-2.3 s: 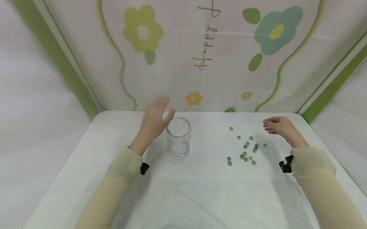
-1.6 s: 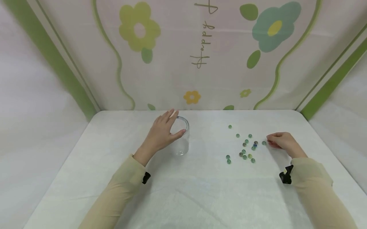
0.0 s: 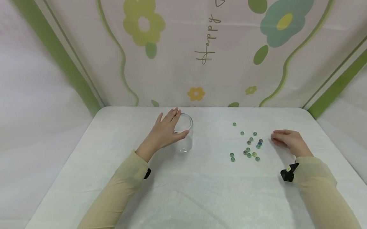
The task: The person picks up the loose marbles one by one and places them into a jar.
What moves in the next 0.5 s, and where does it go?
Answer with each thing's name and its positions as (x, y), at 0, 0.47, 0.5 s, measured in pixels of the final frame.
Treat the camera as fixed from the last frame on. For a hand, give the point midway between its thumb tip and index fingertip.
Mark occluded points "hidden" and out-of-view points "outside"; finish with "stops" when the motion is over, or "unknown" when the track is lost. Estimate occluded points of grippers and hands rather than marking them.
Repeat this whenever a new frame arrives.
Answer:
green glass marble: (272, 138) (269, 131) (268, 130)
right hand: (273, 135) (273, 127) (273, 126)

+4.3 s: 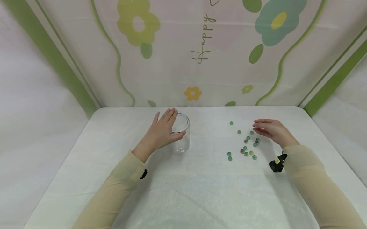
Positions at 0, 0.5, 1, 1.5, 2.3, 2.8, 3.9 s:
brownish glass marble: (257, 139) (257, 139) (257, 139) (258, 139) (258, 138) (259, 134) (225, 116)
right hand: (254, 124) (263, 134) (261, 136) (259, 137) (259, 136) (261, 131) (227, 110)

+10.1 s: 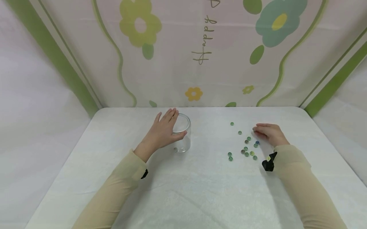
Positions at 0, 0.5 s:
green glass marble: (254, 129) (250, 121)
right hand: (256, 127) (252, 119)

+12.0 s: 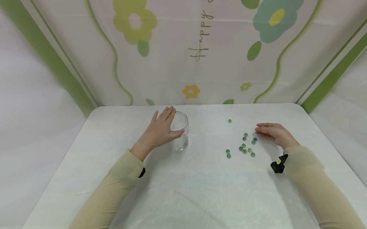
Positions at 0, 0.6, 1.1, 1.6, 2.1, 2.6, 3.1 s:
blue glass marble: (255, 139) (255, 139) (255, 139) (255, 139) (254, 138) (255, 133) (250, 127)
right hand: (258, 128) (258, 134) (257, 136) (256, 137) (256, 136) (257, 131) (254, 124)

